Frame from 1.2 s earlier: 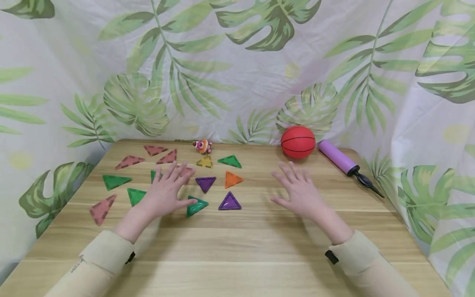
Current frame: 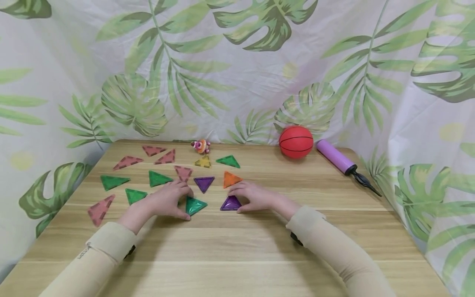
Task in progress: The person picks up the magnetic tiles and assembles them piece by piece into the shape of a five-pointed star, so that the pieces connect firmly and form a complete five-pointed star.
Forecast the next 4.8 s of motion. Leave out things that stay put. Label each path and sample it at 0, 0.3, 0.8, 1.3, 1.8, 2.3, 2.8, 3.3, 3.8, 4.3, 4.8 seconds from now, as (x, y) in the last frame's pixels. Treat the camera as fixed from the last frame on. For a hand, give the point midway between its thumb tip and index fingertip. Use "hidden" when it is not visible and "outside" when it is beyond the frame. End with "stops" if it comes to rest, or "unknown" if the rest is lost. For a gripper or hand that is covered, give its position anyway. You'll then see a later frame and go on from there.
purple triangle tile: (231, 205) (241, 206) (252, 205) (256, 204) (257, 204) (257, 203) (261, 205) (262, 202) (261, 200) stops
teal triangle tile: (194, 206) (196, 205) (201, 205) (223, 195) (238, 196) (246, 199) (249, 194) stops
orange triangle tile: (231, 179) (231, 179) (231, 179) (231, 179) (231, 179) (231, 179) (231, 179) (231, 179) (229, 181) (227, 193) (236, 200)
left hand: (185, 206) (186, 206) (194, 195) (211, 188) (224, 191) (232, 194) (226, 182) (220, 179) (218, 180) (215, 189) (224, 198)
right hand: (224, 202) (234, 205) (245, 202) (249, 200) (250, 200) (250, 199) (254, 202) (253, 198) stops

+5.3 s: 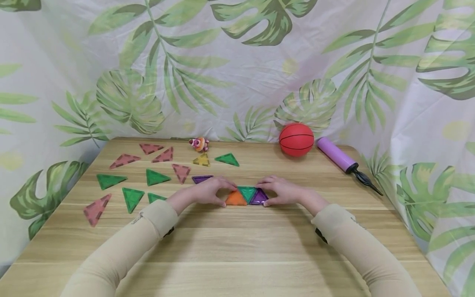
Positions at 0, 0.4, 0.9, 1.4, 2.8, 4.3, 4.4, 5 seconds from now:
purple triangle tile: (200, 179) (201, 181) (202, 182) (204, 181) (213, 182) (232, 191) (236, 193) (255, 212)
left hand: (223, 197) (215, 186) (192, 178) (191, 180) (206, 183) (221, 185) (224, 187) (242, 206)

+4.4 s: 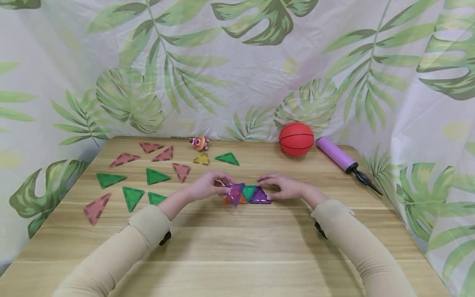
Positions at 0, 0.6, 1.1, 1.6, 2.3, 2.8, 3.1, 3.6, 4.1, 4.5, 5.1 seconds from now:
purple triangle tile: (236, 192) (255, 212) (258, 219) (261, 215) (261, 210) stops
yellow triangle tile: (202, 159) (202, 159) (202, 159) (202, 159) (202, 159) (202, 159) (202, 159) (202, 161) (204, 165) (204, 165) (210, 166)
left hand: (224, 187) (242, 205) (244, 211) (245, 208) (236, 192) (209, 163) (201, 160) (199, 162) (199, 165) (199, 163) (203, 160)

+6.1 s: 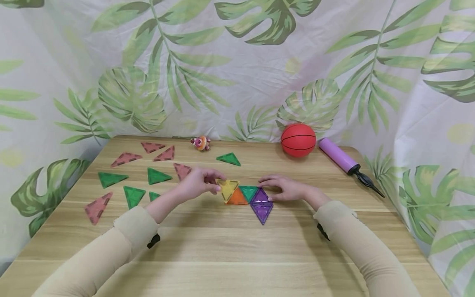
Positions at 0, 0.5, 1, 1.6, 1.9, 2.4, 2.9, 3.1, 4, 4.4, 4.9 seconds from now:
purple triangle tile: hidden hidden hidden hidden (262, 198) (275, 200) (285, 199) (288, 196) (285, 201) stops
teal triangle tile: (249, 192) (249, 192) (249, 192) (249, 192) (249, 192) (262, 195) (273, 193) (277, 191) stops
orange triangle tile: (237, 198) (237, 198) (237, 198) (237, 198) (237, 198) (250, 199) (261, 198) (265, 195) stops
purple triangle tile: (263, 211) (263, 211) (263, 211) (263, 211) (263, 211) (277, 214) (287, 213) stops
yellow triangle tile: (227, 189) (232, 210) (236, 216) (237, 211) (237, 212) (251, 214) (261, 212) (265, 209) stops
left hand: (216, 184) (220, 204) (224, 211) (222, 207) (214, 198) (182, 172) (178, 167) stops

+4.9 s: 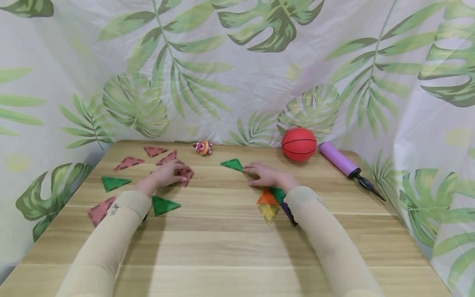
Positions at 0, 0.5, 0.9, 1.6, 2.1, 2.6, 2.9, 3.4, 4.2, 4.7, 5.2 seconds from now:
pink triangle tile: (187, 176) (187, 176) (188, 176) (188, 177) (191, 179) (193, 182) (194, 183) (198, 183) (205, 182) (215, 179) (225, 177)
green triangle tile: (233, 164) (237, 175) (238, 179) (240, 181) (246, 185) (248, 185) (247, 185) (248, 185) (248, 185) (247, 183) (247, 180)
left hand: (181, 173) (181, 174) (183, 175) (183, 175) (187, 176) (184, 176) (185, 177) (188, 180) (193, 180) (205, 178) (216, 177)
right hand: (237, 176) (242, 185) (241, 185) (234, 184) (239, 188) (240, 186) (239, 185) (239, 185) (239, 185) (238, 182) (237, 178)

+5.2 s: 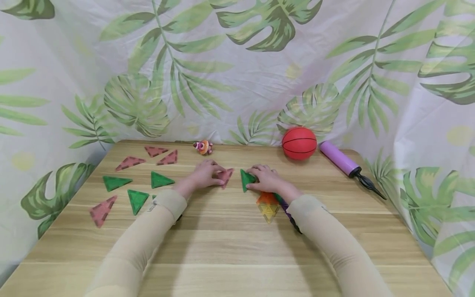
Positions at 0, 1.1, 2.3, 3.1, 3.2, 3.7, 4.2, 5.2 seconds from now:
pink triangle tile: (225, 177) (239, 175) (241, 169) stops
green triangle tile: (247, 179) (250, 174) (252, 169) stops
green triangle tile: (160, 180) (160, 180) (160, 180) (180, 184) (182, 183) (196, 185) (207, 190) (226, 196)
left hand: (217, 177) (214, 176) (151, 178) (172, 182) (174, 183) (186, 182) (196, 186) (205, 183)
right hand: (237, 178) (240, 174) (242, 168) stops

